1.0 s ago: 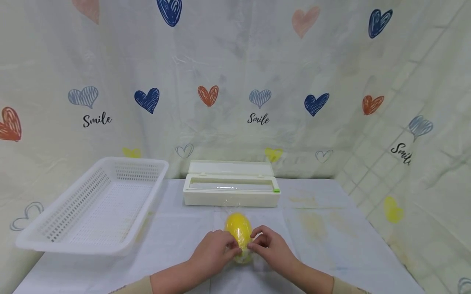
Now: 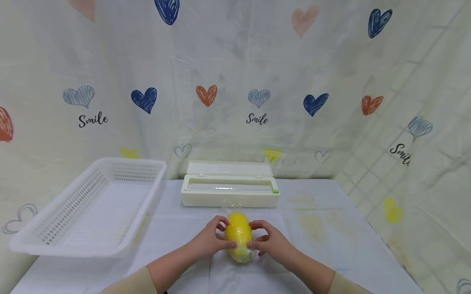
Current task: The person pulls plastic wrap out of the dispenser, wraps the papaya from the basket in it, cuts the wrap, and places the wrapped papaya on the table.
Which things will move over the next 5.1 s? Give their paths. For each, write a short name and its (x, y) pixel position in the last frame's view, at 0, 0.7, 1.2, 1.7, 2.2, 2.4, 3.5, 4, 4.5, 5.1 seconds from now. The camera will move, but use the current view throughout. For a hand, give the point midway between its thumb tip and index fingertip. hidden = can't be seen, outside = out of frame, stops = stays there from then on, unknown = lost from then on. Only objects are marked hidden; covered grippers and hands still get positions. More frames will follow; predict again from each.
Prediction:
left hand: (239, 235) (241, 235) (239, 234) (238, 234) (237, 234) (237, 235) (242, 241) (236, 236) (232, 234) (229, 225)
right hand: (252, 235) (251, 236) (252, 235) (253, 236) (253, 239) (253, 241) (251, 224) (255, 230) (258, 232) (256, 226)

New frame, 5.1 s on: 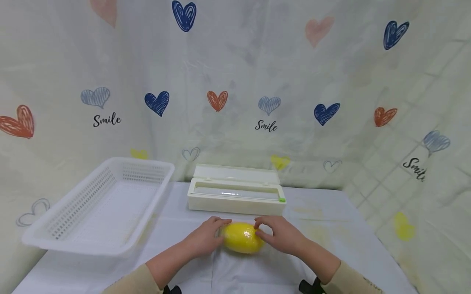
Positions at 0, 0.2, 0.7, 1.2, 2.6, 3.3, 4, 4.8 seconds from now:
left hand: (234, 231) (234, 225) (230, 220) (235, 234) (229, 238) (227, 265) (244, 261) (243, 243)
right hand: (261, 233) (262, 234) (264, 235) (259, 225) (259, 238) (258, 268) (255, 257) (255, 245)

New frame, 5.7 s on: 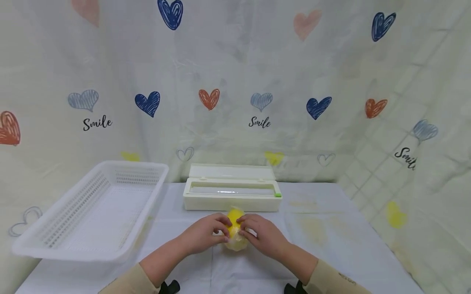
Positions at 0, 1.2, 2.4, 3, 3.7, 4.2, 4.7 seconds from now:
left hand: (235, 242) (242, 235) (240, 229) (237, 226) (236, 226) (233, 227) (232, 227)
right hand: (246, 235) (242, 236) (242, 232) (241, 231) (243, 231) (262, 223) (255, 227)

